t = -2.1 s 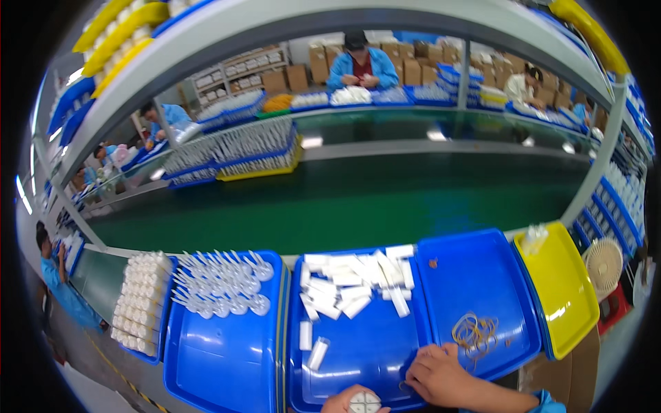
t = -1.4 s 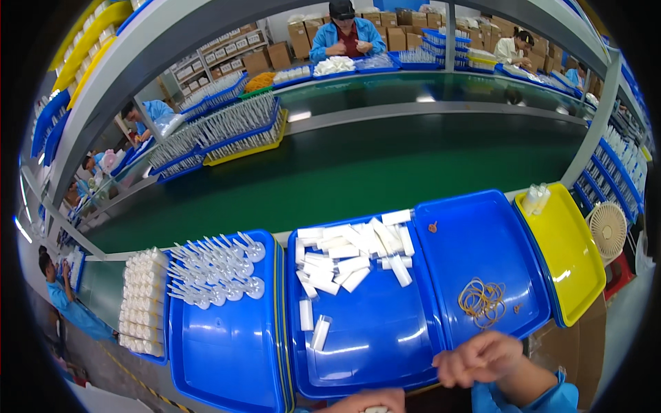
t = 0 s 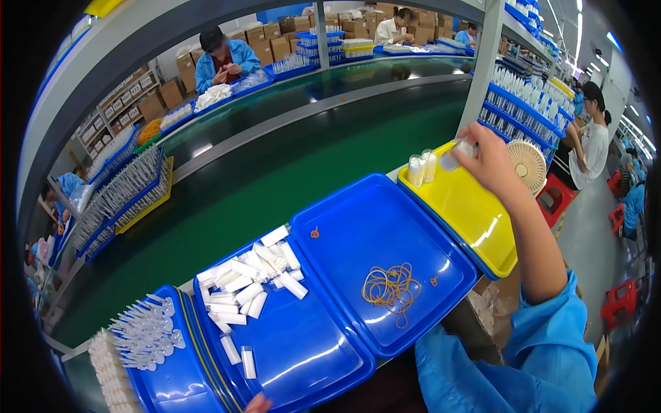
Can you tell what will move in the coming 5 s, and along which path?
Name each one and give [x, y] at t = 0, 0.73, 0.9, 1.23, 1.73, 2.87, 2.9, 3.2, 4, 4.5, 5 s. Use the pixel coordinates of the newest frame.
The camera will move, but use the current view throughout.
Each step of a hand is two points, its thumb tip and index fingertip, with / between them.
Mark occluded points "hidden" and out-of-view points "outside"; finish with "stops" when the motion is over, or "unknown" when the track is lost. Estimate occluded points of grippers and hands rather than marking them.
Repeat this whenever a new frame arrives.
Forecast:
bundle of white tubes on a clear base: [460, 155] [425, 169] stops
clear round pronged base: hidden hidden [155, 343] [152, 358] [285, 412] outside outside outside [298, 410] outside [290, 410]
white tube with clear casing: hidden hidden hidden hidden [313, 349] [338, 374] [338, 376] [329, 378] [302, 383] [286, 383] [306, 380]
left hand: outside [178, 359]/[172, 351] [174, 352]/[169, 348] [165, 370]/[156, 365] outside/[282, 409] outside outside outside/[316, 412] [311, 404]/[298, 402] [299, 410]/[290, 407] [316, 409]/[312, 404]
right hand: [458, 153]/[465, 139] [417, 153]/[416, 131] [342, 235]/[329, 216] [259, 295]/[248, 288] [309, 355]/[290, 322] [339, 377]/[315, 348] [340, 380]/[315, 351] [329, 385]/[303, 357] [299, 376]/[276, 363] [300, 329]/[274, 325] [276, 334]/[261, 311]

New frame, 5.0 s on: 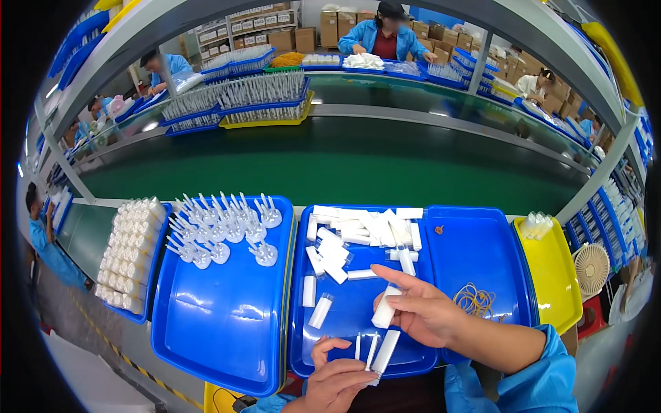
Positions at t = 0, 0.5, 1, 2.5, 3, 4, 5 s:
clear round pronged base: [367, 375] [377, 379] [377, 389] [367, 386] [370, 390] [343, 394] [367, 379]
white tube with clear casing: [385, 352] [397, 360] hidden [383, 365] [386, 371] hidden [383, 355]
white tube with clear casing: [386, 307] [401, 329] [395, 376] [376, 363] [378, 367] hidden [375, 352]
white tube with clear casing: [362, 275] [362, 275] [362, 275] [379, 324] [390, 338] [354, 369] [359, 348]
white tube with clear casing: [320, 311] [320, 311] [320, 311] [320, 311] [320, 311] [320, 311] [380, 311]
left hand: [375, 384]/[378, 377] [377, 387]/[381, 387] [380, 399]/[372, 384] [370, 397]/[363, 387] [375, 399]/[371, 391] [357, 404]/[337, 386] [368, 382]/[367, 376]
right hand: [392, 297]/[376, 270] [409, 328]/[392, 298] [395, 380]/[380, 351] [391, 326]/[371, 324] [401, 333]/[386, 326] [363, 357]/[341, 342] [384, 300]/[367, 280]

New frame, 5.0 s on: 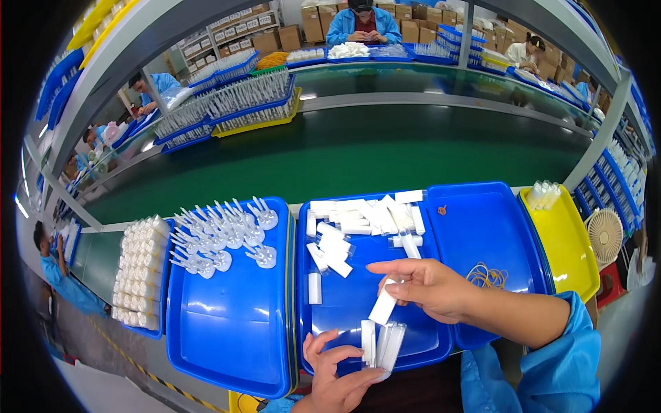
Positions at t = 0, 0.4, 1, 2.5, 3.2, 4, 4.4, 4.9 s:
clear round pronged base: [378, 373] [382, 374] [388, 381] hidden [370, 374] [370, 355] [363, 359] [408, 375]
white tube with clear casing: [393, 347] [398, 349] [407, 359] hidden hidden hidden hidden hidden
white tube with clear casing: [369, 342] [375, 343] [386, 360] hidden hidden hidden hidden hidden
white tube with clear casing: [385, 303] [390, 309] [399, 324] hidden hidden hidden hidden hidden
tan rubber band: hidden hidden hidden hidden [480, 260] [400, 361] [391, 329] hidden
left hand: [381, 376]/[378, 371] [382, 376]/[383, 374] [389, 384]/[392, 383] outside/[417, 372] [400, 384]/[391, 372] [386, 355]/[326, 300] [384, 354]/[299, 306] [409, 398]/[393, 344]
right hand: [388, 290]/[370, 271] [387, 298]/[367, 276] [396, 320]/[375, 299] outside/[377, 408] [487, 258]/[491, 255] outside/[371, 412] [425, 338]/[400, 296] [408, 383]/[404, 356]

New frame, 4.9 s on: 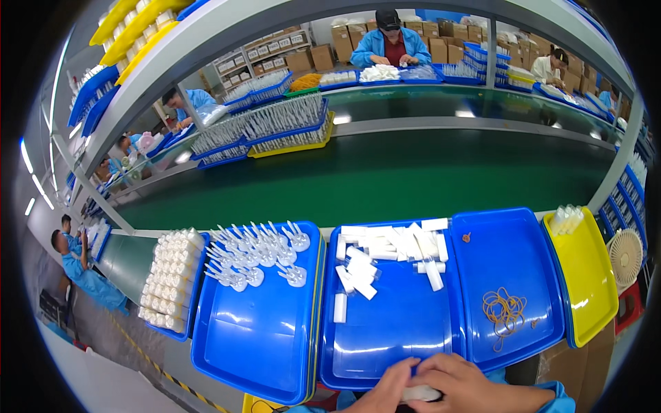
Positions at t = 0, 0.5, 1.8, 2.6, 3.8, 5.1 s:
clear round pronged base: [415, 394] [544, 276] [577, 216] stops
clear round pronged base: hidden hidden [251, 357] [406, 394] [402, 403] [399, 387]
white tube with clear casing: hidden hidden hidden [446, 335] [421, 389] [416, 376]
white tube with clear casing: [434, 276] [434, 276] [434, 276] [434, 276] [434, 276] [427, 336]
left hand: outside/[402, 365] [238, 332]/[240, 312] [253, 373]/[242, 364] [407, 400]/[407, 394] [404, 403]/[398, 392] [399, 392]/[401, 389]
right hand: [414, 401]/[412, 376] [552, 276]/[558, 262] [443, 236]/[441, 221] [448, 326]/[439, 307] [429, 382]/[422, 355] [430, 331]/[417, 302]

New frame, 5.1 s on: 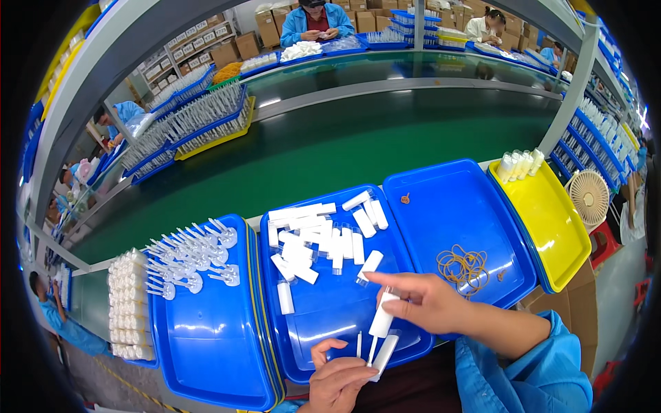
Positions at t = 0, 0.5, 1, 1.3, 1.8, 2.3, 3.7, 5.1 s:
clear round pronged base: [369, 371] [378, 386] [346, 368] [355, 377] [363, 376] [371, 392] [362, 376] [376, 392]
white tube with clear casing: [384, 356] [398, 372] [358, 342] [364, 352] [376, 350] [386, 372] [371, 349] [393, 367]
white tube with clear casing: [384, 314] [397, 357] [346, 340] [357, 352] [366, 350] hidden [362, 348] hidden
white tube with clear casing: [370, 267] [370, 267] [363, 277] [362, 282] [361, 314] [370, 366] [340, 350] [366, 362]
white tube with clear casing: hidden hidden hidden hidden hidden hidden [354, 302] [380, 335]
left hand: [371, 375]/[372, 372] [374, 398]/[377, 397] [351, 369]/[336, 365] [361, 380]/[352, 377] [368, 378]/[364, 376] [375, 393]/[363, 388] [374, 380]/[361, 372] [388, 395]/[386, 389]
right hand: [387, 306]/[366, 277] [401, 352]/[383, 322] [371, 289]/[354, 273] [363, 290]/[344, 270] [366, 300]/[343, 278] [376, 361]/[350, 338] [349, 297]/[328, 272] [379, 330]/[356, 307]

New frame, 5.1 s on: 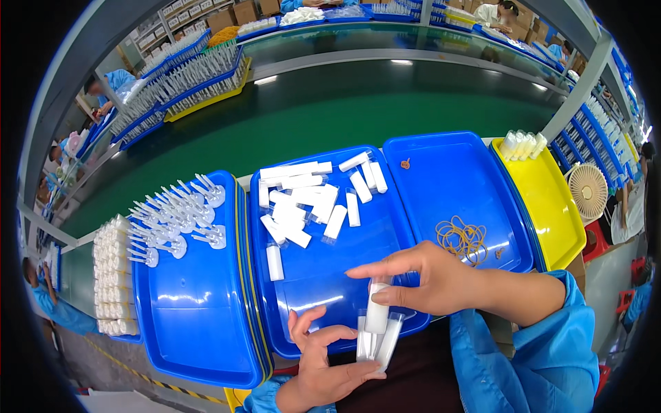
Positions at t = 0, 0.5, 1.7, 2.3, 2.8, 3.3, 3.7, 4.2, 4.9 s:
clear round pronged base: [371, 370] [371, 365] [364, 373] [341, 338] [336, 338] [329, 337] [374, 338] [464, 270] [545, 151]
white tube with clear casing: [378, 306] [381, 326] hidden hidden hidden hidden hidden hidden hidden
tan rubber band: hidden hidden hidden [450, 228] [412, 359] hidden hidden hidden hidden
left hand: [382, 373]/[381, 366] [382, 371]/[351, 354] [396, 394]/[386, 374] [379, 349]/[365, 334] outside [362, 356]/[297, 276] [379, 338]/[328, 294] [252, 387]/[247, 360] [150, 259]/[146, 241]
right hand: [377, 300]/[353, 274] [381, 320]/[356, 292] [426, 304]/[411, 263] [453, 231]/[456, 227] [442, 312]/[437, 334] [421, 409]/outside [398, 364]/[362, 314] [482, 284]/[489, 259] [547, 144]/[553, 137]

